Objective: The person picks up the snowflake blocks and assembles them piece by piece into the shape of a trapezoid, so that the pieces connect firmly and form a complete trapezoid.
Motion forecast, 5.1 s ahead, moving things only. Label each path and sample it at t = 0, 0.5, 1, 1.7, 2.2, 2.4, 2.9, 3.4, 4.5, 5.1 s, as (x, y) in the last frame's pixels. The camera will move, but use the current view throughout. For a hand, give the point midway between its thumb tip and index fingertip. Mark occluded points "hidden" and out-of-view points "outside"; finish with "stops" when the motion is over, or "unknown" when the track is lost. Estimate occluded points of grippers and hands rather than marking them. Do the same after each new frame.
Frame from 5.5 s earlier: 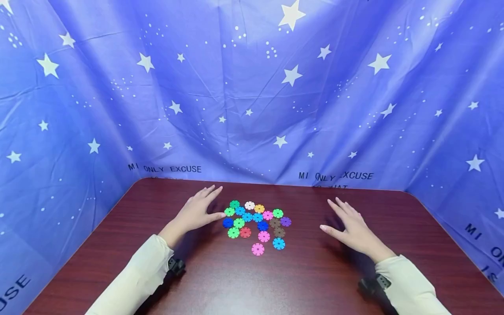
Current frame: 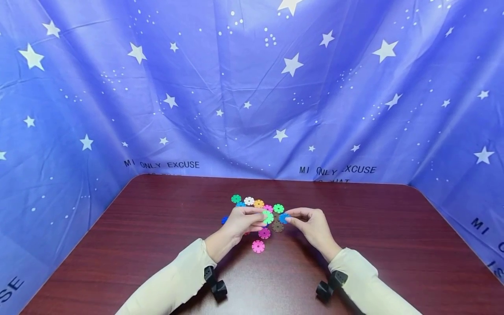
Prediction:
light green snowflake block: (267, 217) (271, 219) (273, 222) (275, 220) (279, 218) stops
dark blue snowflake block: (224, 220) (224, 220) (224, 220) (224, 220) (224, 220) (224, 220) (228, 220) (224, 218) (253, 212) (267, 214)
left hand: (269, 215) (273, 216) (276, 219) (274, 218) (242, 218) (235, 218) (232, 221) (230, 220) (256, 212) (269, 214)

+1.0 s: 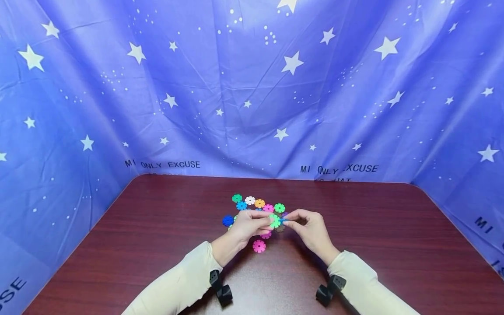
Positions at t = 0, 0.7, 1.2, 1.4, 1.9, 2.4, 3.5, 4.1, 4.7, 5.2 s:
light green snowflake block: (274, 221) (276, 220) (279, 218) stops
dark blue snowflake block: (228, 221) (228, 221) (228, 221) (228, 221) (228, 220) (224, 218) (253, 212) (268, 214) (273, 214) (274, 214)
left hand: (276, 219) (275, 217) (243, 218) (236, 218) (232, 220) (231, 220) (257, 212) (270, 214) (275, 215) (276, 215)

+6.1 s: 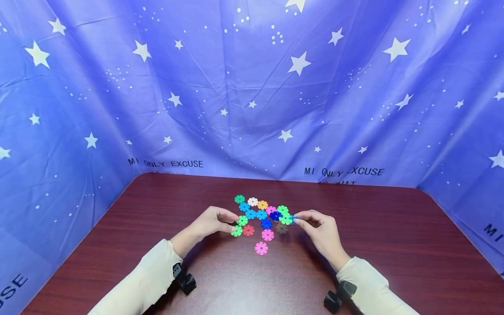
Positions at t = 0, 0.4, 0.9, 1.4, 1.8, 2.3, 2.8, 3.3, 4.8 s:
light blue snowflake block: (295, 219) (294, 218) (294, 219) (294, 218) (296, 217) (297, 217) (297, 218) (299, 218) (311, 227)
dark blue snowflake block: (276, 216) (273, 217) (273, 218) (274, 217) (275, 214) (277, 214) (277, 215) (280, 217) (290, 224)
light green snowflake block: (237, 231) (237, 231) (235, 232) (232, 232) (242, 222) (261, 215) (266, 214) (270, 216) (280, 223)
left hand: (240, 226) (239, 231) (240, 233) (237, 233) (245, 220) (263, 212) (269, 210) (273, 213) (282, 221)

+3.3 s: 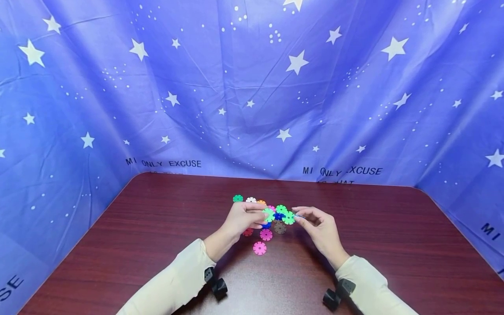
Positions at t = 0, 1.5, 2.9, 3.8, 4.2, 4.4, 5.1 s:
light blue snowflake block: (298, 218) (309, 227) (311, 227) stops
light green snowflake block: (289, 218) hidden (305, 225) stops
dark blue snowflake block: (279, 217) (288, 223) (288, 222) stops
light green snowflake block: (269, 215) (279, 222) stops
light green snowflake block: hidden hidden (241, 221) (238, 224) (248, 221) (260, 217) (270, 217)
left hand: (271, 213) (280, 221) (246, 220) (242, 223) (252, 219) (262, 217) (271, 217)
right hand: (299, 218) (291, 226) (293, 223) (295, 221) stops

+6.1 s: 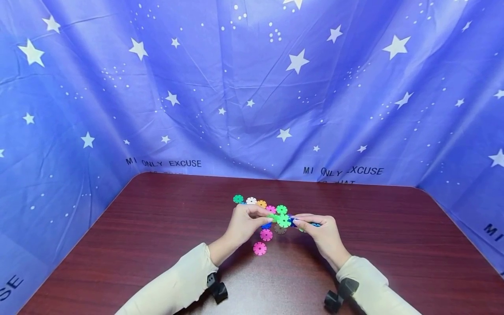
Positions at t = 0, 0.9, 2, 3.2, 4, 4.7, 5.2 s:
light blue snowflake block: (317, 225) hidden (312, 251) (309, 254) (313, 257) stops
light green snowflake block: (304, 227) hidden (306, 245) (306, 248) stops
dark blue snowflake block: (293, 221) (290, 224) (297, 239) (298, 239) stops
light green snowflake block: (284, 221) (280, 221) (292, 232) (293, 231) (296, 230) stops
light green snowflake block: (275, 218) (273, 217) (283, 223) (287, 222) stops
dark green snowflake block: (238, 199) (238, 199) hidden (236, 201) (233, 205) (269, 217) (278, 217)
left hand: (277, 218) (275, 216) (258, 202) (241, 203) (237, 205) (272, 217) (281, 218)

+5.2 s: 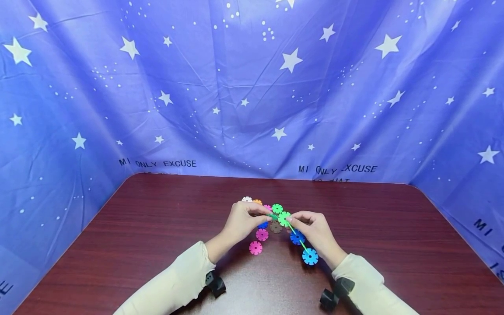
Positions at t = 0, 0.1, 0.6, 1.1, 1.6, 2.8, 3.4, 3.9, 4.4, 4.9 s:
left hand: (276, 217) (277, 217) (280, 219) (282, 220) (282, 221) (279, 221) (248, 224) (248, 230) stops

